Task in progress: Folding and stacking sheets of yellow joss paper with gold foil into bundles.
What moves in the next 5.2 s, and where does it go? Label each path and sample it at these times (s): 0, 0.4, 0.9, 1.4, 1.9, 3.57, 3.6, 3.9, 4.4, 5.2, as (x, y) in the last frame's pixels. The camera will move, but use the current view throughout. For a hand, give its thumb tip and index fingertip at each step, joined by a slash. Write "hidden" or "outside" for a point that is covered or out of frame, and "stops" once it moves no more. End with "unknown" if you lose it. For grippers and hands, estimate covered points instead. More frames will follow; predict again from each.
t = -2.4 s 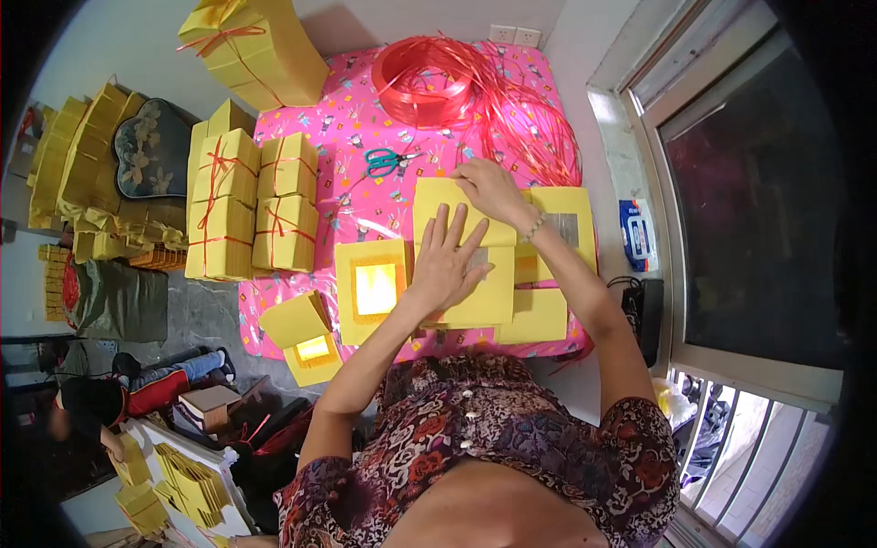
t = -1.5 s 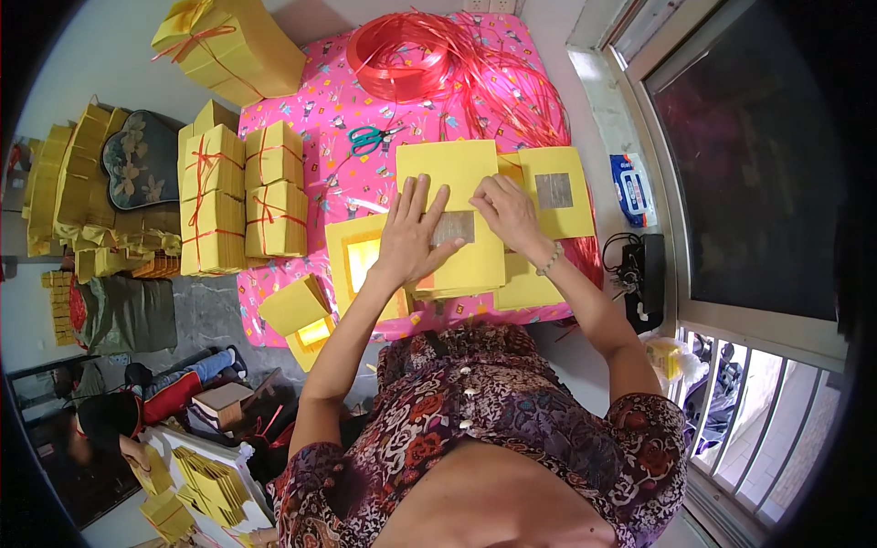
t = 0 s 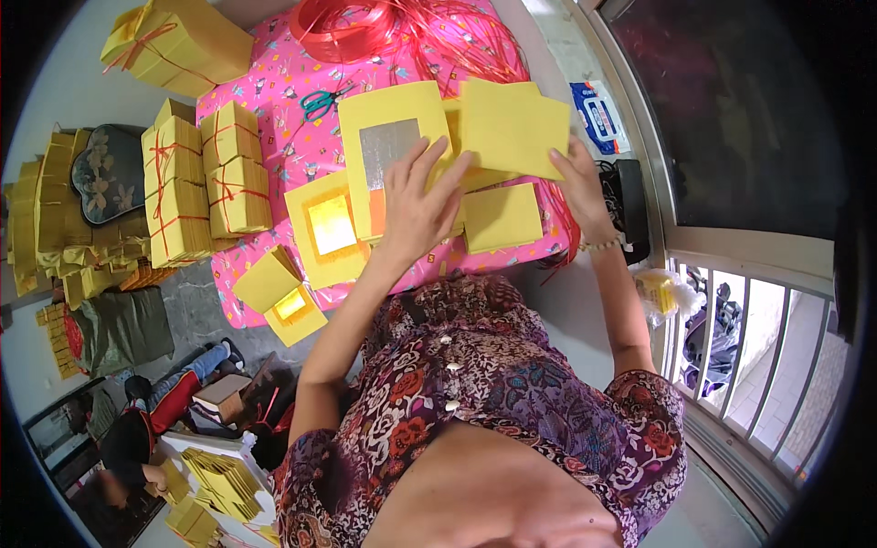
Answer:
yellow joss paper sheet with silver foil: (514, 129) (503, 217) (499, 220) (444, 225) stops
yellow joss paper sheet with silver foil: (392, 148) (392, 148) (392, 148) (360, 166) (351, 163) (350, 157) (350, 157) (348, 156) (367, 124) (380, 111)
left hand: (453, 191)/(468, 157) (411, 224)/(414, 193) (401, 229)/(400, 198) (386, 239)/(375, 204) (385, 238)/(381, 216) (383, 215)/(382, 217) (383, 215)/(382, 217) (382, 213)/(381, 215) (419, 206)/(401, 160) unknown
right hand: (550, 151)/(549, 132) (531, 223)/(534, 205) (526, 227)/(537, 206) (473, 194)/(476, 170) (438, 229)/(424, 199) (431, 203)/(438, 199) (431, 203)/(438, 199) (429, 202)/(440, 198) (413, 109)/(427, 112) (391, 93)/(390, 91)

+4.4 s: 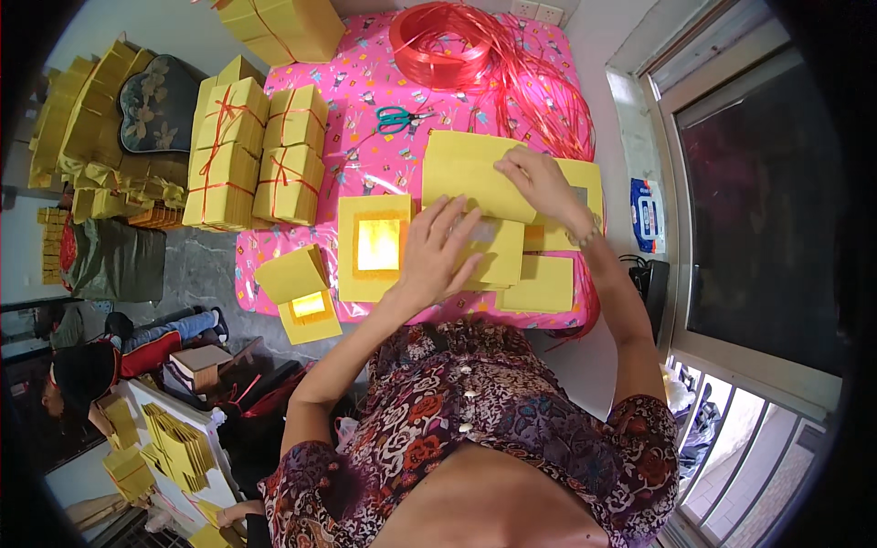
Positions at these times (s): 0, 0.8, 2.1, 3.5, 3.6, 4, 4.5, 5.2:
yellow joss paper sheet with silver foil: (476, 175) (478, 167) (475, 162) (490, 163) (500, 162) (570, 209) (547, 279) (544, 284)
right hand: (497, 165)/(506, 171) (475, 139)/(473, 135) (497, 182)/(505, 177) (494, 197)/(504, 173) (512, 179)/(530, 152) (575, 219)/(573, 199) (571, 292)/(572, 278) (557, 297)/(565, 282)

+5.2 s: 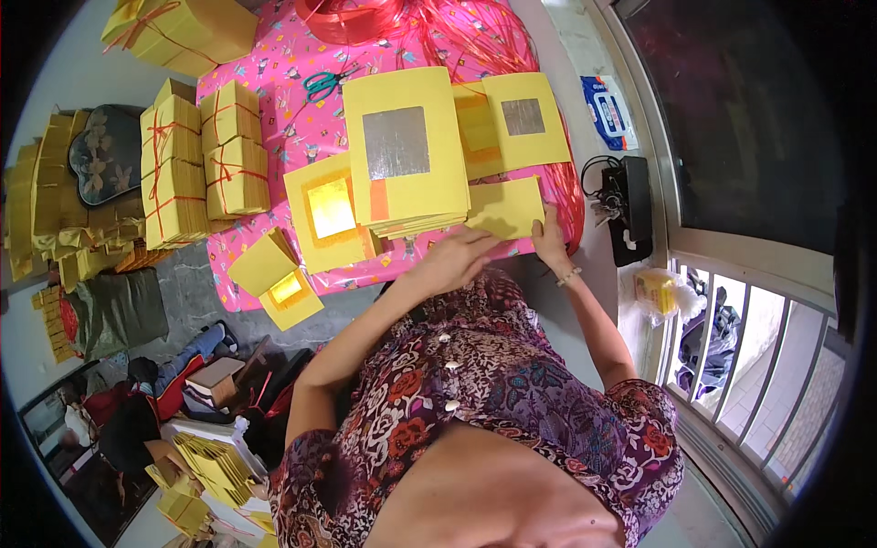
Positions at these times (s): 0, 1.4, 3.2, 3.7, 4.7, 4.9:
yellow joss paper sheet with silver foil: (401, 145) (372, 146) (343, 152) (343, 154) (348, 143) (340, 122)
left hand: (480, 261)/(499, 238) (401, 219)/(361, 185) (392, 226)/(386, 201) (383, 211)/(382, 204) (383, 206)/(379, 201) (381, 203)/(356, 175)
right hand: (535, 221)/(541, 204) (468, 93)/(473, 73) (441, 214)/(435, 187) (442, 197)/(441, 191) (431, 193)/(434, 182) (429, 160)/(430, 151)

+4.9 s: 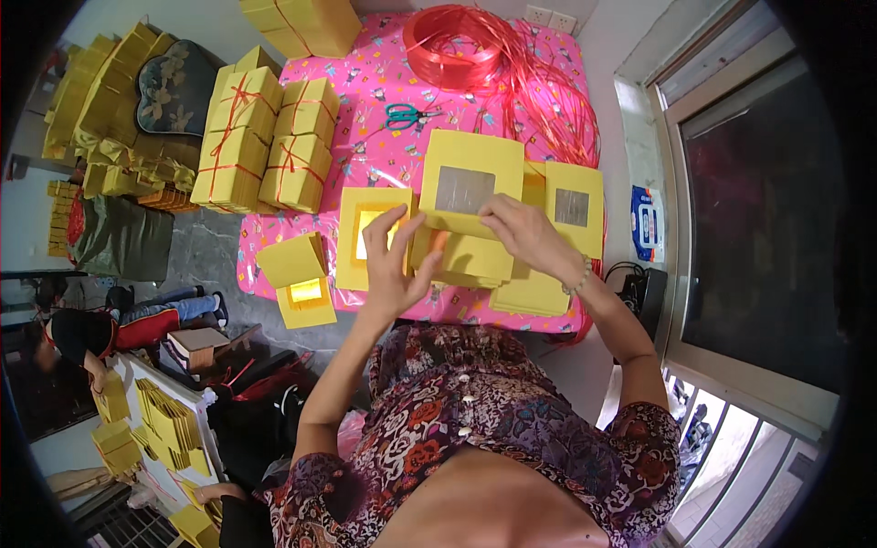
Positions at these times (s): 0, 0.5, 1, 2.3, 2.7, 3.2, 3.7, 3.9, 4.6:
yellow joss paper sheet with silver foil: (469, 186) (471, 166) (473, 168) (472, 171) (471, 167) (470, 166) (472, 153) (488, 157) (539, 278)
left hand: (433, 249)/(420, 217) (481, 235)/(484, 186) (487, 233)/(487, 187) (487, 242)/(485, 191) (486, 240)/(482, 185) (464, 235)/(457, 176) (442, 178)/(459, 162) (452, 177)/(474, 161) (492, 345)/(508, 333)
right hand: (484, 224)/(487, 216) (482, 139)/(486, 138) (476, 143)/(476, 135) (471, 151)/(471, 139) (488, 201)/(497, 198) (483, 204)/(494, 196) (486, 189)/(487, 169) (526, 173)/(546, 154) (572, 290)/(575, 272)

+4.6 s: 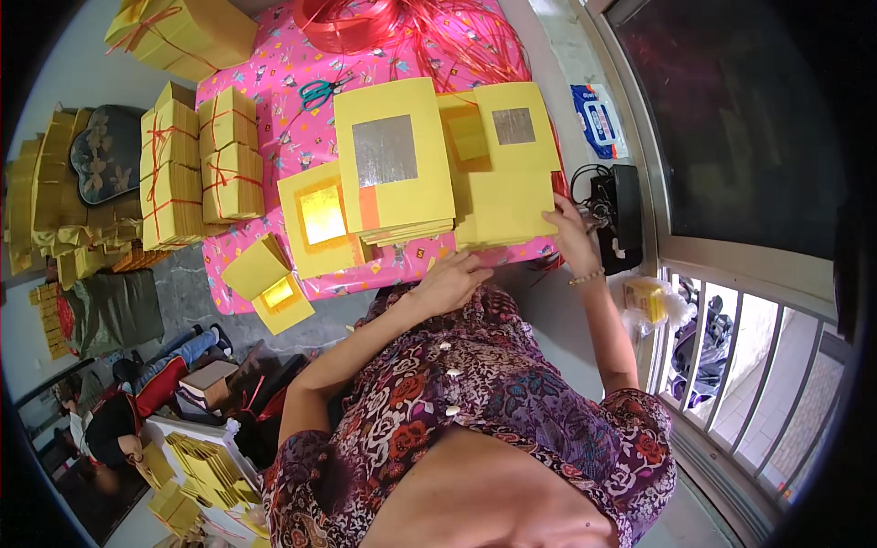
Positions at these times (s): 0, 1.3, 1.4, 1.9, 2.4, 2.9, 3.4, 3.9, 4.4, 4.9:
yellow joss paper sheet with silver foil: (391, 152) (391, 152) (391, 152) (362, 169) (360, 166) (366, 160) (371, 157) (368, 153) (360, 124) (371, 111)
left hand: (474, 290)/(487, 274) (473, 276)/(479, 240) (472, 271)/(476, 238) (376, 224)/(376, 203) (377, 227)/(373, 197) (369, 217)/(369, 204) (366, 213)/(366, 205) (370, 214)/(369, 205) (366, 198)/(349, 164) (419, 172)/(403, 124)
right hand: (542, 211)/(541, 192) (510, 221)/(508, 207) (510, 207)/(509, 196) (437, 212)/(430, 184) (440, 205)/(445, 193) (430, 197)/(438, 191) (424, 198)/(432, 195) (429, 198)/(435, 196) (421, 126)/(429, 124) (406, 80)/(415, 79)

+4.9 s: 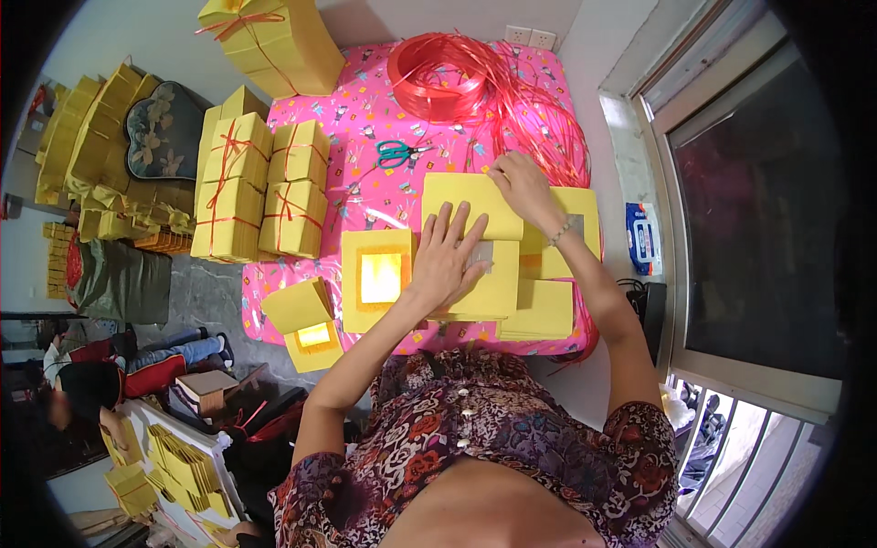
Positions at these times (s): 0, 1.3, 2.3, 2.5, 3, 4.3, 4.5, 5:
yellow joss paper sheet with silver foil: (471, 205) (472, 208) (467, 203) (464, 190) (487, 186) (532, 307) (525, 302) (522, 306)
left hand: (486, 262)/(484, 215) (489, 266)/(483, 216) (470, 273)/(460, 214) (461, 251)/(460, 207) (466, 223)/(485, 198) (498, 332)/(492, 332) (478, 333)/(477, 333) (460, 336)/(461, 335)
right hand: (491, 171)/(498, 170) (469, 179)/(467, 173) (486, 244)/(497, 230) (484, 236)/(491, 224) (541, 210)/(551, 199) (556, 321)/(554, 305) (544, 318)/(542, 305) (522, 330)/(525, 310)

